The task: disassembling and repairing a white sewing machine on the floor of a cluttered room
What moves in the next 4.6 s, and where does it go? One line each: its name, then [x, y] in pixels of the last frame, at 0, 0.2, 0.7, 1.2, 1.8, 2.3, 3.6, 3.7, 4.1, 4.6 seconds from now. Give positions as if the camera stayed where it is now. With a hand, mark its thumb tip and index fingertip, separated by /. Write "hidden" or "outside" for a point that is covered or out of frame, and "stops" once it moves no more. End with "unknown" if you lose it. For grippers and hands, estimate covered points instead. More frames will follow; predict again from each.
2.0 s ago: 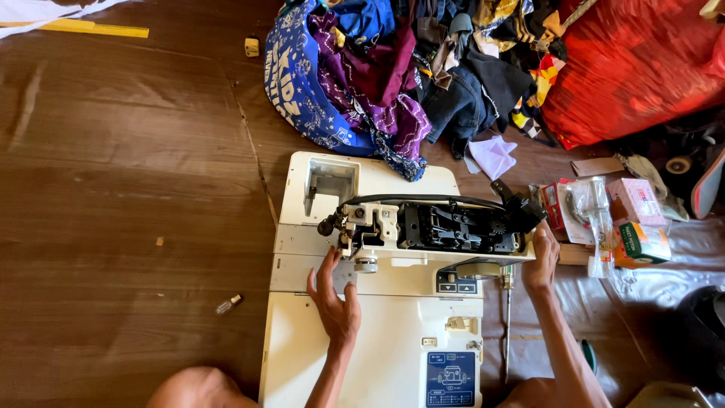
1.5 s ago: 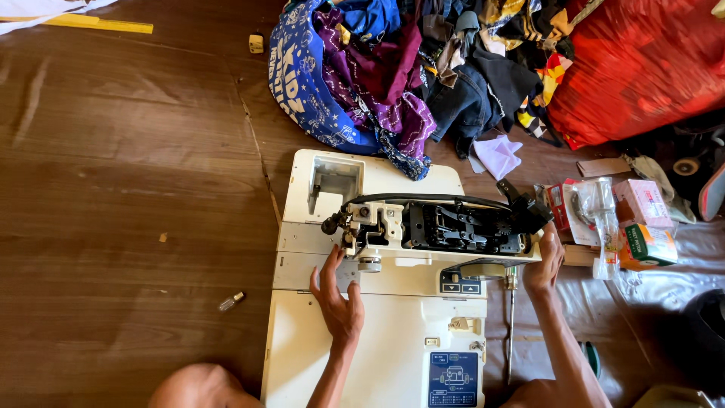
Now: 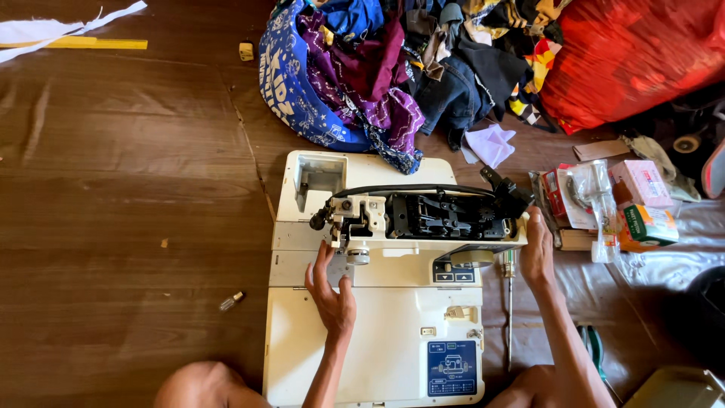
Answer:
left hand: [342, 282]/[332, 247] [331, 277]/[314, 247] [395, 263]/[381, 227] [415, 250]/[386, 222] [414, 240]/[382, 224] [421, 240]/[385, 216] [388, 308]/[381, 278] [356, 298]/[349, 273] [348, 256]/[337, 250] [346, 254]/[332, 245]
right hand: [539, 216]/[521, 207] [546, 224]/[531, 210] [500, 236]/[504, 231] [498, 229]/[495, 229] [502, 229]/[499, 223] [528, 249]/[514, 245] [483, 224]/[483, 212] [495, 219]/[474, 203] [478, 215]/[484, 208] [481, 217]/[490, 213]

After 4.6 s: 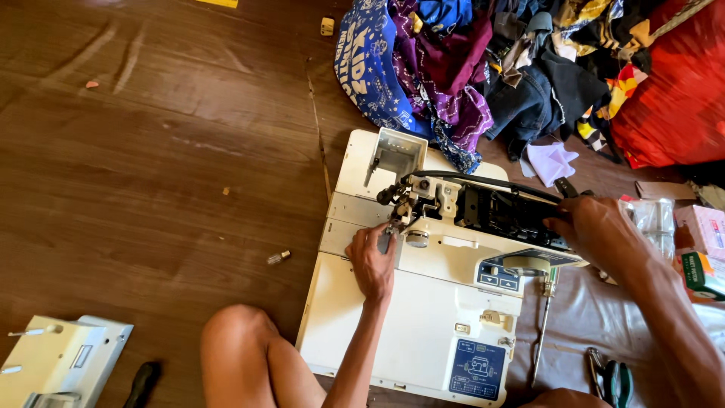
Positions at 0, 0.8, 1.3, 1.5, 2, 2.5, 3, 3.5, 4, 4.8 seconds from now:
left hand: [395, 236]/[384, 225] [398, 235]/[393, 230] [397, 235]/[392, 230] [398, 234]/[392, 229] [396, 235]/[394, 229] [395, 233]/[394, 229] [396, 233]/[393, 229] [395, 232]/[394, 228] [394, 234]/[395, 228] [536, 252]/[544, 230]
right hand: [547, 225]/[554, 223] [538, 224]/[558, 231] [537, 220]/[553, 224] [545, 222]/[546, 217] [550, 225]/[544, 212] [548, 226]/[554, 222] [551, 226]/[558, 221] [552, 221]/[557, 219] [554, 221]/[557, 218] [552, 224]/[551, 223]

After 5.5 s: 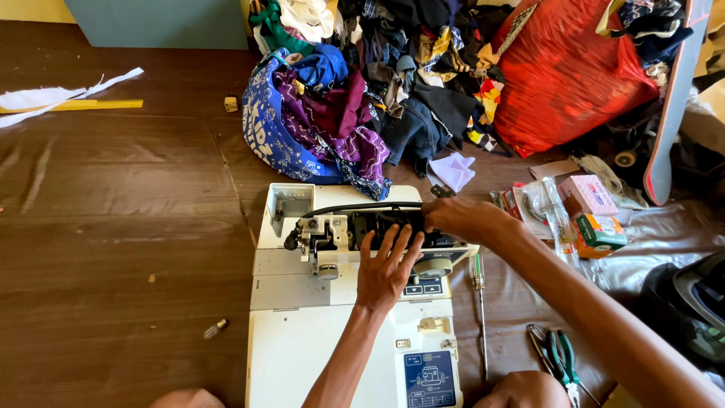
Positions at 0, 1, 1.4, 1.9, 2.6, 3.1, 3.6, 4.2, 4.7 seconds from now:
right hand: [440, 233]/[428, 230] [435, 229]/[438, 228] [426, 230]/[437, 228] [431, 231]/[435, 228] [435, 227]/[434, 226] [438, 227]/[434, 224] [436, 234]/[435, 228] stops

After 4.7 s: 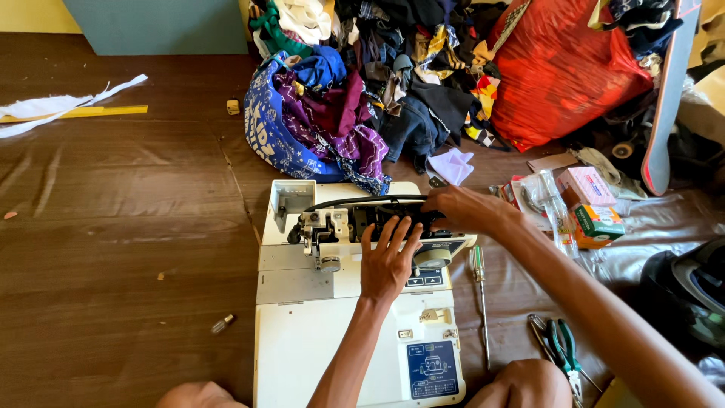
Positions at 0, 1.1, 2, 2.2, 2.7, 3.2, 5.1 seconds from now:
maroon cloth scrap: [335, 109] [335, 109] [335, 109] [335, 109] [335, 109] [333, 111] outside
left hand: [420, 241]/[420, 228] [367, 334]/[367, 308] [370, 335]/[368, 309] [368, 332]/[372, 311] [314, 130]/[309, 117] [322, 137]/[312, 126] outside
right hand: [429, 224]/[425, 214] [423, 226]/[431, 213] [442, 220]/[422, 212] [427, 223]/[427, 210] [343, 143]/[349, 114] [335, 136]/[348, 133] outside

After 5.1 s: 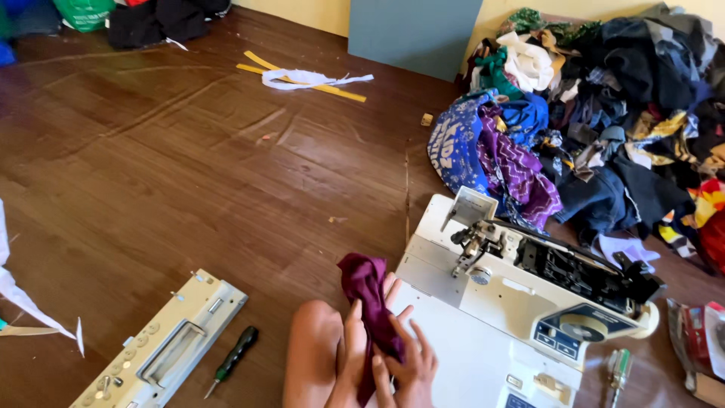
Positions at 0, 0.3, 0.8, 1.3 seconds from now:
maroon cloth scrap: [369, 312] [391, 311] [409, 328] [409, 321]
left hand: [358, 308]/[396, 285] [381, 316]/[411, 287] [408, 319]/[398, 296] [404, 316]/[406, 306]
right hand: [377, 353]/[375, 333] [394, 353]/[391, 324] [424, 327]/[432, 333] [422, 363]/[414, 359]

